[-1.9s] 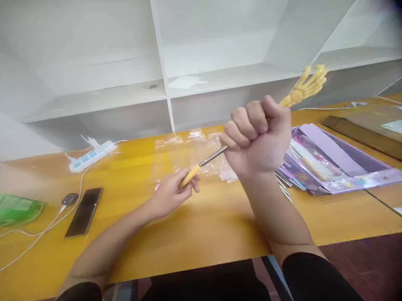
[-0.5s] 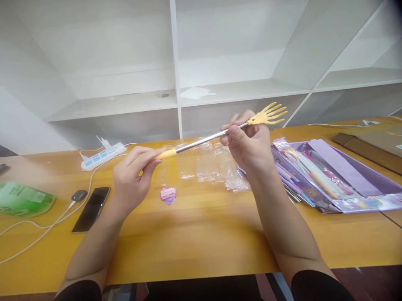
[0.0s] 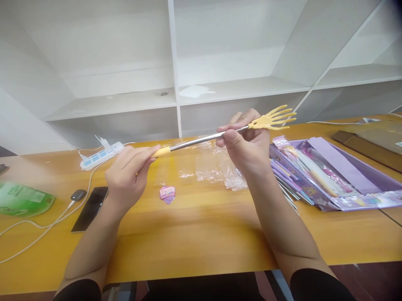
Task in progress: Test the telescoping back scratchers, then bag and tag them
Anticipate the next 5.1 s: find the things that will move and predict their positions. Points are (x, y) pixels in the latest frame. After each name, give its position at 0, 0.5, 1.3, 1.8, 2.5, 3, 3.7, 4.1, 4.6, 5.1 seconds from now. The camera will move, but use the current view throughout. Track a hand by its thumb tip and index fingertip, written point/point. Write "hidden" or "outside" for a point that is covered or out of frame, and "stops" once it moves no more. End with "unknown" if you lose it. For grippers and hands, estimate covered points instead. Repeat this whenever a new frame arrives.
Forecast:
yellow telescoping back scratcher: (204, 139) (194, 139) (186, 148) (186, 151) (186, 154) (176, 153) (172, 158) (168, 156) (174, 138) (177, 130)
left hand: (154, 159)/(163, 149) (142, 154)/(149, 145) (141, 156)/(154, 151) (153, 158)/(163, 153) (157, 160)/(169, 156) (160, 158)/(164, 152) (166, 161)/(172, 156) (162, 159)/(161, 158) (136, 147)/(138, 144) (113, 141)/(121, 141)
right hand: (222, 133)/(234, 130) (225, 138)/(223, 136) (215, 147)/(216, 149) (208, 152)/(210, 155) (205, 151)/(206, 156) (194, 152)/(195, 151) (194, 152)/(188, 155) (196, 150)/(188, 154) (228, 126)/(225, 129) (245, 120)/(242, 122)

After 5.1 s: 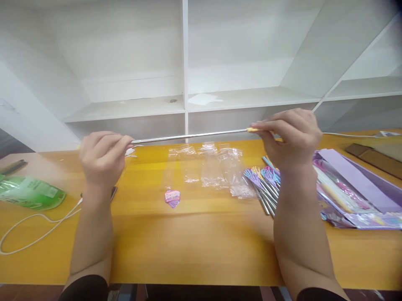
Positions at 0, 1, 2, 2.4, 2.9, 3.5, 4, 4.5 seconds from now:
yellow telescoping back scratcher: (187, 135) (204, 127) (202, 132) (203, 134) (184, 147) (178, 165) stops
left hand: (128, 143)/(135, 143) (107, 138)/(107, 132) (132, 145)/(139, 145) (141, 147)/(151, 147) (149, 154)/(161, 153) (167, 165)/(178, 162) (174, 167)/(177, 165) (178, 167)/(179, 163)
right hand: (254, 128)/(251, 130) (308, 117)/(315, 116) (290, 114)/(278, 114) (276, 118)/(263, 119) (236, 136)/(218, 137) (203, 163)/(185, 159) (199, 164)/(185, 163) (198, 162)/(187, 162)

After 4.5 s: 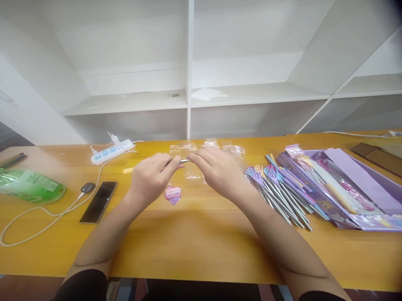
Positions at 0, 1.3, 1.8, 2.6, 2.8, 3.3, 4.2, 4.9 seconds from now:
yellow telescoping back scratcher: (181, 161) (207, 126) (207, 121) (201, 135) (206, 136) (202, 141) (180, 166) (179, 151)
left hand: (179, 163)/(180, 160) (99, 136)/(94, 134) (109, 131)/(106, 132) (146, 144)/(144, 145) (150, 146)/(147, 146) (150, 152)/(152, 150) (179, 168)/(178, 169) (163, 153)/(159, 156)
right hand: (201, 159)/(189, 159) (332, 111)/(318, 114) (326, 114)/(316, 111) (276, 121)/(269, 126) (282, 121)/(275, 125) (276, 126)/(267, 131) (205, 162)/(192, 167) (221, 145)/(211, 150)

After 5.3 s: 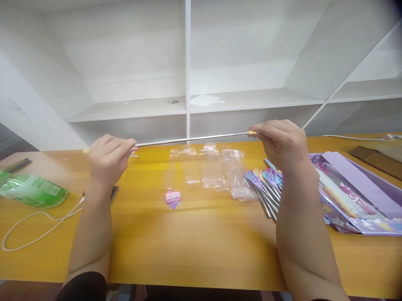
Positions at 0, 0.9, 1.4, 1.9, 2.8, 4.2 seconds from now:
yellow telescoping back scratcher: (187, 140) (211, 131) (205, 134) (198, 145) (181, 174) (181, 149)
left hand: (134, 145)/(136, 145) (116, 143)/(114, 143) (106, 143)/(103, 143) (149, 154)/(150, 154) (175, 170)/(178, 171) (153, 152)/(151, 154)
right hand: (256, 131)/(249, 135) (319, 124)/(316, 116) (312, 124)/(304, 120) (264, 133)/(252, 131) (200, 163)/(194, 165) (230, 139)/(221, 144)

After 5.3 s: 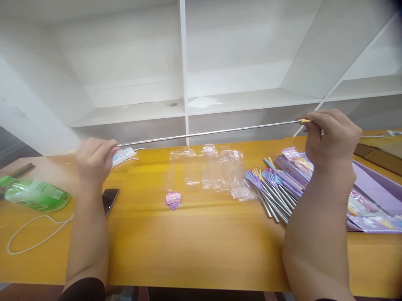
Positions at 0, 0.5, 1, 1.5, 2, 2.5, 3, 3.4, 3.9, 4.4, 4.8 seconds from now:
yellow telescoping back scratcher: (204, 133) (205, 133) (191, 145) (177, 160) (177, 174) (187, 166) (239, 154) (230, 143) (211, 158) (220, 184) (219, 168)
clear plastic bag: (178, 170) (178, 170) (178, 170) (178, 170) (178, 170) (178, 170) (178, 170) (184, 167) (190, 165) hidden (153, 168)
left hand: (119, 146)/(116, 146) (120, 147)/(120, 148) (150, 156)/(150, 157) (159, 163)/(160, 166) (178, 175)/(179, 175) (179, 173)/(179, 170) (197, 194)/(197, 184) (187, 178)/(188, 180) (190, 182)/(189, 186) (164, 198)/(173, 163) (174, 187)/(166, 161)
right hand: (301, 121)/(298, 122) (290, 123)/(299, 119) (244, 133)/(241, 132) (211, 152)/(209, 153) (188, 171)/(193, 179) (204, 160)/(205, 159) (241, 125)/(238, 130) (214, 147)/(215, 144) (196, 156)/(193, 158) (197, 186)/(189, 190) (200, 172)/(193, 164)

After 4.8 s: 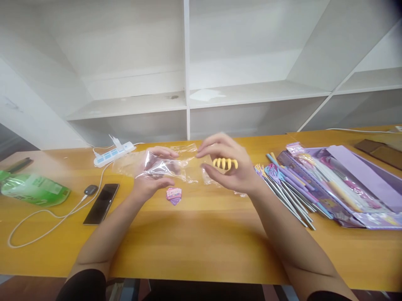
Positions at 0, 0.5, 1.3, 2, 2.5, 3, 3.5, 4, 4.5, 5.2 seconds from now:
yellow telescoping back scratcher: (225, 164) (212, 151) (205, 169) (206, 170) (203, 175) (194, 156) (192, 158) (193, 156) (176, 160) (164, 157)
clear plastic bag: (156, 165) (170, 162) (167, 162) (174, 163) (179, 167) (153, 151) (155, 157) (155, 156) (151, 154) (135, 155)
left hand: (176, 183)/(168, 156) (182, 184)/(165, 152) (179, 177)/(171, 151) (182, 167)/(183, 163) (192, 176)/(187, 169) (159, 149)/(153, 146) (171, 153)/(169, 150) (167, 152)/(160, 150) (177, 156)/(175, 157) (164, 151)/(166, 152)
right hand: (204, 168)/(196, 159) (210, 159)/(224, 171) (201, 173)/(192, 150) (203, 174)/(194, 151) (195, 183)/(190, 157) (212, 160)/(226, 169) (206, 162)/(224, 172) (209, 160)/(226, 169) (192, 164)/(200, 156) (195, 165)/(201, 162)

